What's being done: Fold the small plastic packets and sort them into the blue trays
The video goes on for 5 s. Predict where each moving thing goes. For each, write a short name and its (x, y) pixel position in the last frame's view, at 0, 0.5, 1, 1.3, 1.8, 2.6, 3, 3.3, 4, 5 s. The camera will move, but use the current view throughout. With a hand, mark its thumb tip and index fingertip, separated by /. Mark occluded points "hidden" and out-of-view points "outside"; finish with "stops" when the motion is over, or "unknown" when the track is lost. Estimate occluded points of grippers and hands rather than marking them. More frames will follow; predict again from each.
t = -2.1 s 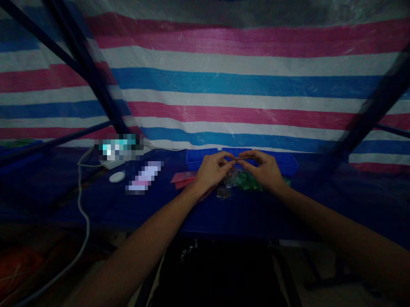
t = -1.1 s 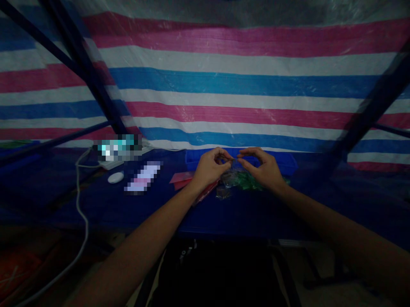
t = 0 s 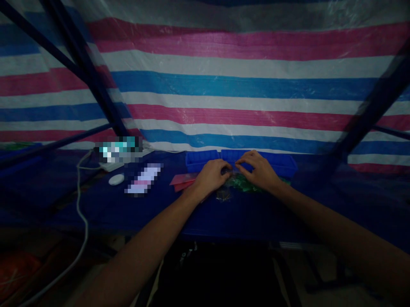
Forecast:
small clear plastic packet: (233, 170) (230, 173) (232, 172) (237, 165) (237, 163) (237, 163) (237, 161) (237, 160) (237, 158) (236, 161)
left hand: (230, 174)/(234, 171) (226, 169)/(232, 167) (229, 171)/(236, 169) (237, 170)/(240, 163) (236, 165)/(236, 158) (236, 168)/(236, 159) (236, 166)/(235, 158) (236, 166)/(234, 156) (236, 165)/(233, 156) (237, 165)/(236, 158)
right hand: (239, 167)/(236, 165) (237, 177)/(232, 172) (237, 176)/(234, 176) (243, 163)/(241, 163) (240, 167)/(241, 159) (241, 165)/(240, 157) (241, 165)/(241, 156) (242, 164)/(242, 157) (245, 161)/(245, 155) (240, 169)/(239, 159)

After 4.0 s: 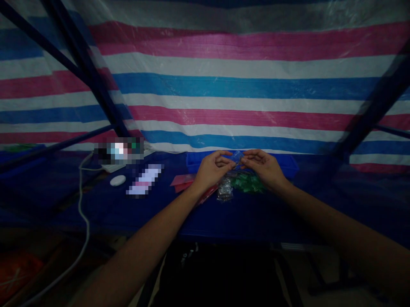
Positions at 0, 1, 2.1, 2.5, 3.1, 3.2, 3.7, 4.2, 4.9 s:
small green plastic packet: hidden hidden hidden hidden (240, 180) (240, 181) (239, 180) (239, 178) (236, 162)
left hand: (236, 165)/(233, 156) (238, 166)/(237, 158) (236, 165)/(235, 156) (231, 159)/(231, 154) (227, 157)/(230, 156) (228, 157)/(231, 157) (233, 162)/(236, 161) (233, 167)/(239, 163) (236, 168)/(236, 155)
right hand: (245, 161)/(245, 156) (240, 169)/(240, 160) (242, 165)/(241, 162) (243, 160)/(246, 157) (240, 183)/(239, 179) (241, 189)/(241, 182) (242, 182)/(241, 183) (244, 179)/(242, 180) (241, 169)/(240, 162)

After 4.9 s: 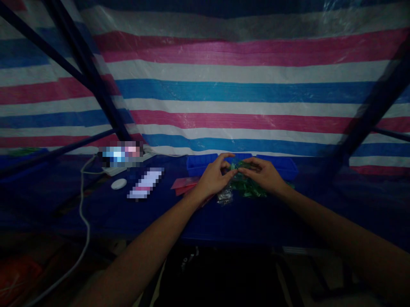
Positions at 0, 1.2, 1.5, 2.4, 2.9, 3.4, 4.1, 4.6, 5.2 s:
small green plastic packet: (236, 165) (236, 166) (239, 163) (242, 165) (231, 161) (234, 162) (234, 164) (235, 163) (212, 155)
left hand: (237, 171)/(236, 158) (238, 173)/(238, 162) (238, 171)/(239, 167) (236, 167)/(234, 161) (235, 166)/(233, 158) (237, 170)/(234, 159) (238, 172)/(233, 161) (238, 171)/(233, 159) (209, 159)/(213, 155)
right hand: (241, 172)/(241, 165) (241, 172)/(239, 159) (242, 170)/(242, 160) (244, 166)/(247, 159) (240, 174)/(238, 168) (241, 171)/(242, 161) (241, 170)/(241, 163) (242, 170)/(241, 164) (242, 170)/(240, 166)

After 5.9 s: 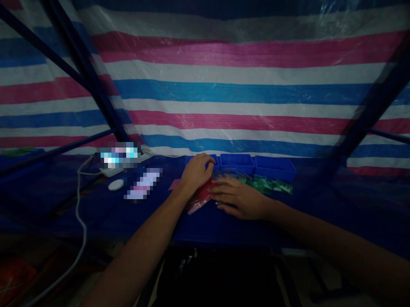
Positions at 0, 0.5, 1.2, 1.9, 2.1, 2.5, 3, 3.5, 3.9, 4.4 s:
pink translucent plastic packet: (203, 194) (203, 194) (203, 194) (209, 185) (225, 177) (234, 169) (234, 167) (235, 165) (235, 161) (230, 162)
left hand: (211, 164)/(216, 164) (211, 164)/(215, 164) (213, 151)/(221, 160) (218, 155)/(226, 162) (227, 167)/(231, 166) (230, 171)/(231, 167) (229, 169)/(228, 163) (225, 164)/(224, 158) (236, 174)/(234, 173) (228, 166)/(231, 165)
right hand: (223, 207)/(210, 199) (214, 211)/(206, 190) (223, 191)/(213, 182) (223, 193)/(212, 187) (235, 172)/(233, 170) (242, 164)/(244, 155) (240, 166)/(241, 157) (241, 164)/(243, 160) (237, 169)/(237, 165) (238, 167)/(241, 153)

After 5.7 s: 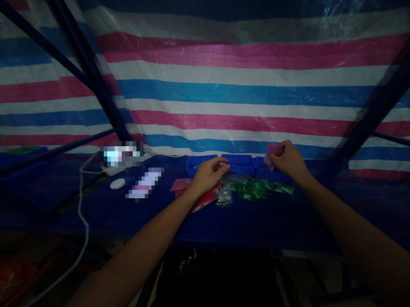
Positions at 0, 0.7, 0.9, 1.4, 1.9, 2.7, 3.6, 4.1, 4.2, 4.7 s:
pink translucent plastic packet: (272, 155) (268, 156) (272, 158) (269, 162) (265, 166) hidden hidden hidden hidden hidden
small clear plastic packet: hidden hidden hidden hidden hidden (231, 182) (236, 172) stops
left hand: (229, 167)/(230, 162) (230, 169)/(231, 165) (230, 169)/(231, 165) (230, 170)/(231, 167) (230, 170)/(232, 169) (239, 192)/(241, 179) (234, 170)/(234, 161) (233, 171)/(232, 162) stops
right hand: (273, 155)/(278, 148) (277, 156)/(275, 150) (283, 153)/(279, 142) (274, 158)/(270, 153) (263, 162)/(265, 169) (262, 161)/(265, 166) (238, 174)/(236, 169) (240, 171)/(239, 166) stops

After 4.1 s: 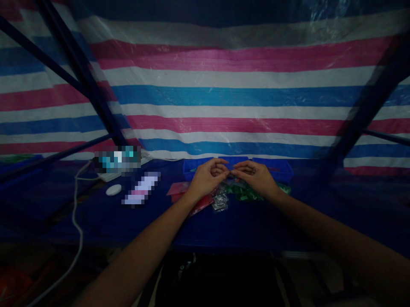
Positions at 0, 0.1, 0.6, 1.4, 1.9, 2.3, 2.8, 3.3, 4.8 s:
small clear plastic packet: (230, 175) (230, 174) (231, 175) (230, 174) (241, 161) hidden hidden hidden hidden
small clear plastic packet: hidden hidden hidden hidden (228, 182) (229, 176) (231, 175) stops
left hand: (229, 174)/(228, 164) (228, 173)/(227, 164) (230, 174)/(227, 166) (231, 177)/(228, 165) (233, 187)/(232, 179) (227, 174)/(231, 174) (231, 174)/(231, 169) (231, 176)/(230, 168) (231, 175)/(233, 172)
right hand: (235, 173)/(235, 169) (236, 172)/(235, 169) (235, 173)/(237, 168) (234, 173)/(234, 166) (244, 164)/(242, 157) (239, 172)/(234, 163) (234, 176)/(233, 170) (236, 173)/(235, 170) (237, 171)/(237, 163)

